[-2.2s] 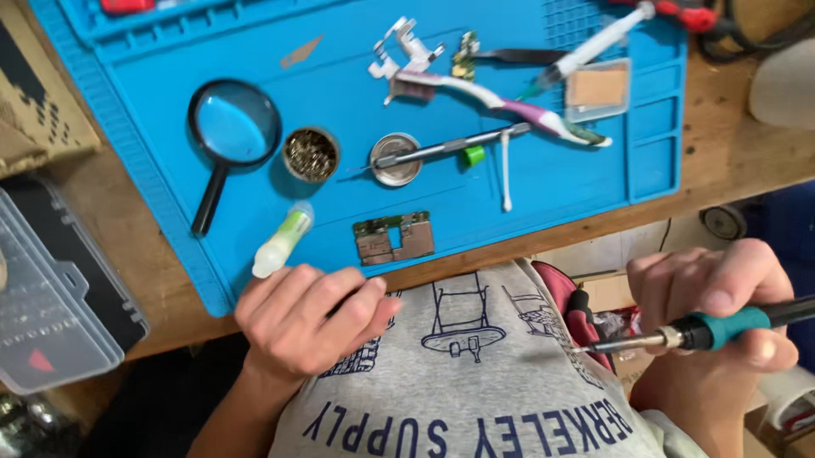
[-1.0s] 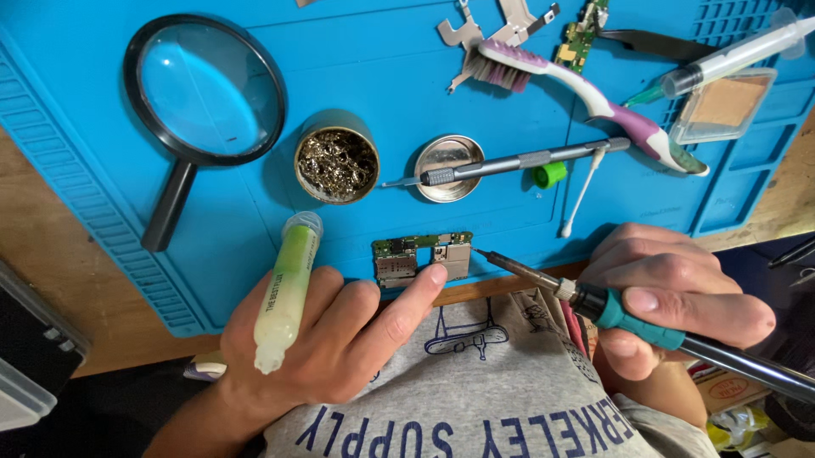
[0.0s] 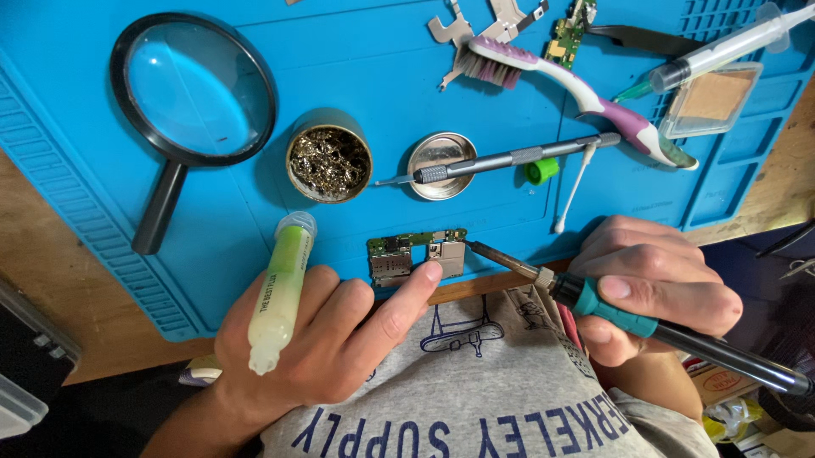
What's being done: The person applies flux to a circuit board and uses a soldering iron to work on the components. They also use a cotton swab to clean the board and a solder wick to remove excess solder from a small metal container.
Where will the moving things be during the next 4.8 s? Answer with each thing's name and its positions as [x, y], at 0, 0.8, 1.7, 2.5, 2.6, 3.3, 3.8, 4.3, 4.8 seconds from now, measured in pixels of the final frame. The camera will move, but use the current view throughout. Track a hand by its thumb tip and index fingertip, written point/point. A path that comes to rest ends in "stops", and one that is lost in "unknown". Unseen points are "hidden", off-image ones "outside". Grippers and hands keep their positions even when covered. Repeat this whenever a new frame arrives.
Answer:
soldering iron with teal grip: [611, 309] [609, 306] [609, 307] [611, 308] [610, 306] [610, 304] [610, 305] [617, 313] [624, 327]
left hand: [421, 287]/[438, 266] [417, 286]/[435, 267] [420, 282]/[438, 263] [415, 286]/[437, 265] [416, 285]/[437, 266] [421, 285]/[440, 266] [400, 298]/[438, 280] outside/[434, 455] [428, 422]/[402, 327]
right hand: [594, 322]/[625, 288] [596, 323]/[620, 284] [593, 318]/[617, 283] [590, 315]/[623, 286] [590, 316]/[623, 285] [589, 312]/[618, 282] [588, 314]/[611, 279] [593, 326]/[619, 294] [600, 336]/[631, 306]

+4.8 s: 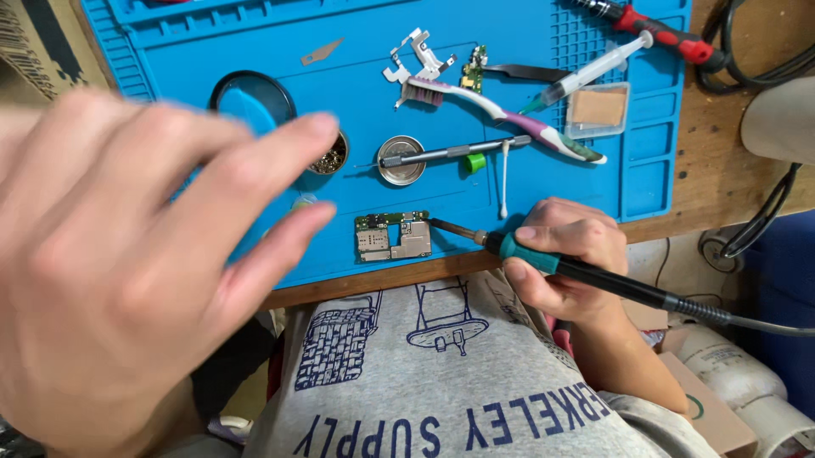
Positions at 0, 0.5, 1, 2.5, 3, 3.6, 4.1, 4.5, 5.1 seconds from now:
soldering iron with teal grip: [528, 253] [530, 253] [522, 251] [524, 251] [521, 245] [522, 244] [532, 244] [542, 243] [542, 242]
black curved tweezers: [525, 71] [525, 71] [525, 71] [367, 291] [373, 230] [384, 206] [386, 199] [385, 197] [382, 194]
flux syringe with green and red label: [283, 227] [283, 227] [283, 227] [283, 227] [283, 227] [223, 159] [209, 141] stops
left hand: [329, 213]/[311, 149] [370, 65]/[389, 71] [497, 26]/[501, 18] [404, 280]/[383, 266] [379, 237]/[363, 246] [373, 217]/[380, 208] [393, 216]/[389, 209] [394, 215]/[393, 206] [395, 212]/[396, 203]
right hand: [512, 262]/[531, 236] [511, 263]/[527, 243] [503, 258]/[515, 237] [504, 261]/[523, 236] [506, 254]/[523, 227] [506, 253]/[524, 228] [514, 256]/[528, 226] [527, 254]/[550, 226] [527, 252]/[552, 227]

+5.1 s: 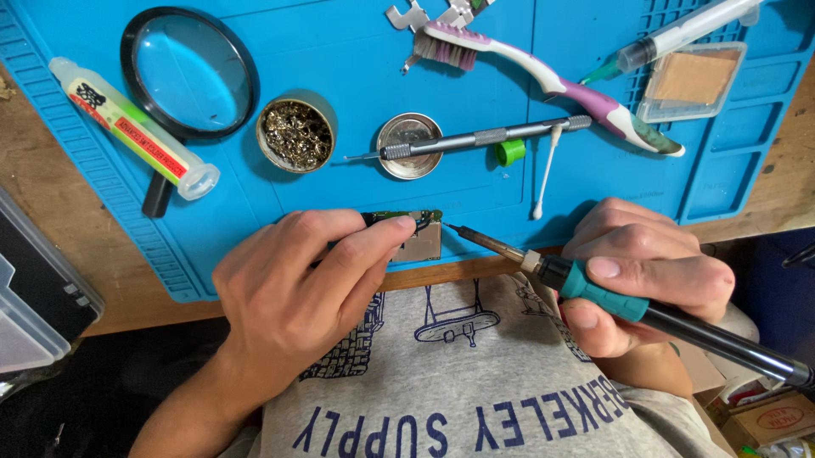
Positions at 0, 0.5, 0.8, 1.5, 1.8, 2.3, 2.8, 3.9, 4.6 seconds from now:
soldering iron with teal grip: [602, 293] [603, 292] [603, 293] [630, 295] [658, 299] [663, 323] [667, 319] [663, 306] [660, 309]
phone circuit board with metal shields: [406, 237] [406, 237] [406, 237] [406, 237] [406, 237] [406, 237] [391, 242] [394, 316] [346, 286]
black curved tweezers: [388, 220] [385, 219] [386, 218] [326, 227] [301, 231] [261, 199] stops
left hand: [405, 233]/[407, 223] [402, 233]/[407, 222] [404, 234]/[407, 223] [376, 255]/[378, 237] [279, 243]/[295, 234] [391, 283]/[368, 240] [391, 279]/[340, 254] [342, 399]/[353, 402] [281, 362]/[243, 340]
right hand: [578, 301]/[619, 274] [576, 300]/[613, 271] [579, 303]/[617, 273] [599, 310]/[651, 280] [638, 314]/[677, 280] [640, 331]/[682, 303] [644, 338]/[663, 316] [639, 325]/[647, 306] [640, 327]/[643, 309]

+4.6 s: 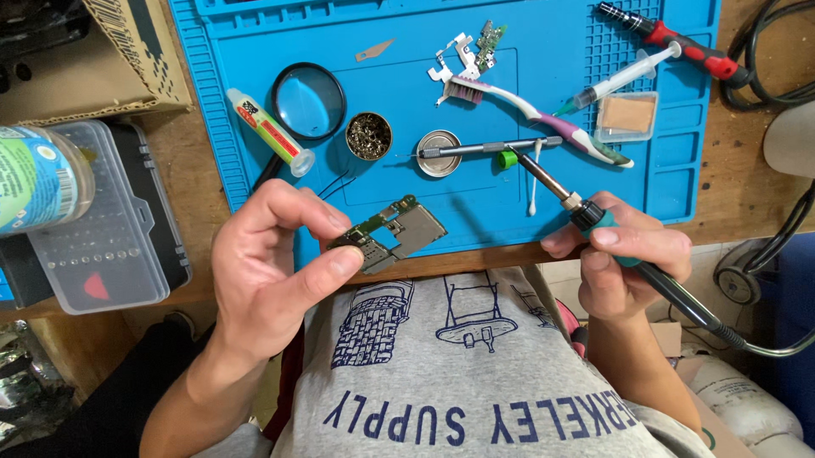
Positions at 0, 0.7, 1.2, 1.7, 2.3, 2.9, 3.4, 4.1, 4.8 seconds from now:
soldering iron with teal grip: [609, 237] [609, 234] [600, 227] [594, 223] [596, 226] [596, 229] [596, 226] [587, 222] [586, 226]
phone circuit board with metal shields: [390, 234] [341, 129] [361, 138] [369, 137] [349, 174] [355, 187] [359, 145] [371, 147] [372, 149]
left hand: [353, 251]/[330, 236] [319, 144]/[328, 167] [346, 147]/[344, 174] [339, 135]/[357, 160] [315, 185]/[277, 185] [302, 176]/[277, 172] [343, 165]/[350, 198] [354, 150]/[362, 179] [353, 142]/[360, 163]
right hand: [598, 253]/[598, 239] [604, 255]/[595, 241] [600, 250]/[595, 239] [591, 252]/[589, 235] [595, 255]/[593, 238] [598, 257]/[592, 239] [597, 255]/[594, 237] [580, 247]/[584, 233] [590, 248]/[603, 219]

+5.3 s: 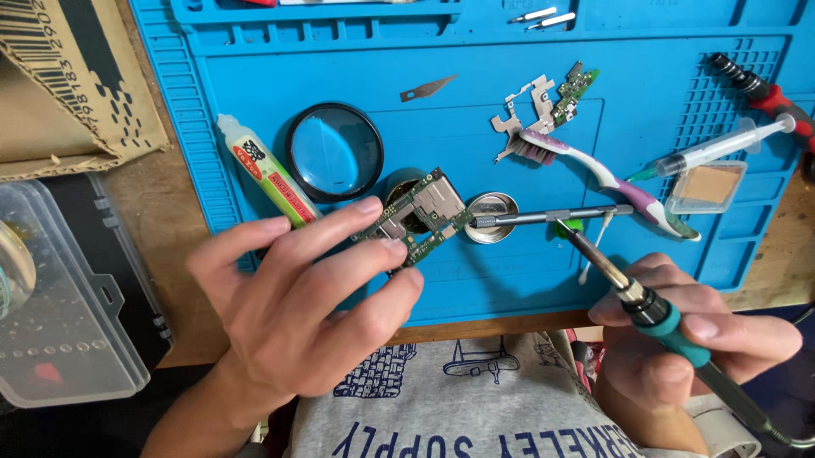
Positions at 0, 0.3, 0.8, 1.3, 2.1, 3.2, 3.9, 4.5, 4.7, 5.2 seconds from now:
soldering iron with teal grip: [672, 333] [682, 328] [679, 327] [677, 327] [681, 337] [626, 369] [680, 373] [696, 402] [715, 419] [710, 420]
phone circuit board with metal shields: [415, 220] [428, 264] [434, 320] [424, 307] [421, 305] [428, 281] [388, 235] [425, 280] [396, 304] [384, 338]
left hand: [395, 250]/[417, 277] [397, 305]/[418, 326] [422, 378]/[380, 402] [395, 366]/[407, 395] [404, 374]/[415, 394] [411, 346]/[418, 367] [389, 262]/[380, 307] [393, 335]/[355, 339] [319, 349]/[256, 356] [304, 410]/[297, 322]
right hand: [674, 365]/[692, 325] [683, 362]/[702, 323] [680, 356]/[701, 326] [679, 360]/[699, 324] [685, 367]/[702, 329] [626, 407]/[648, 363] [690, 406]/[704, 365] [702, 433]/[716, 398] [712, 446]/[731, 414] [707, 449]/[721, 418]

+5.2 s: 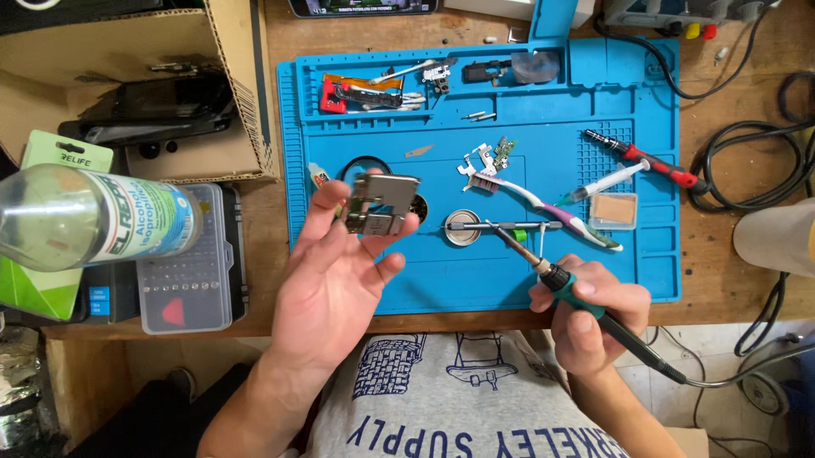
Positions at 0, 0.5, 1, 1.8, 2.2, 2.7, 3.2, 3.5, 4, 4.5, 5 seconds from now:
soldering iron with teal grip: [577, 294] [580, 282] [587, 270] [579, 269] [577, 270] [576, 270] [579, 272] [571, 263] [532, 212] [636, 302] [684, 362]
phone circuit board with metal shields: [379, 204] [436, 269] [453, 280] [488, 299] [489, 300] [488, 298] [490, 295] [410, 254] [412, 242] [426, 246] [431, 251]
left hand: [343, 227]/[345, 194] [407, 253]/[391, 235] [424, 260]/[401, 238] [459, 273]/[444, 256] [458, 280]/[444, 261] [460, 280]/[449, 263] [462, 283]/[450, 266] [376, 258]/[350, 245] [400, 253]/[398, 241] [412, 253]/[409, 244] [414, 260]/[411, 250]
right hand: [580, 314]/[583, 291] [593, 320]/[585, 295] [592, 293]/[586, 290] [515, 343]/[582, 287] [514, 341]/[579, 287] [514, 339]/[576, 287] [515, 335]/[578, 288] [567, 290]/[573, 276] [534, 227]/[534, 205] [654, 329]/[653, 297] [680, 363]/[707, 365]

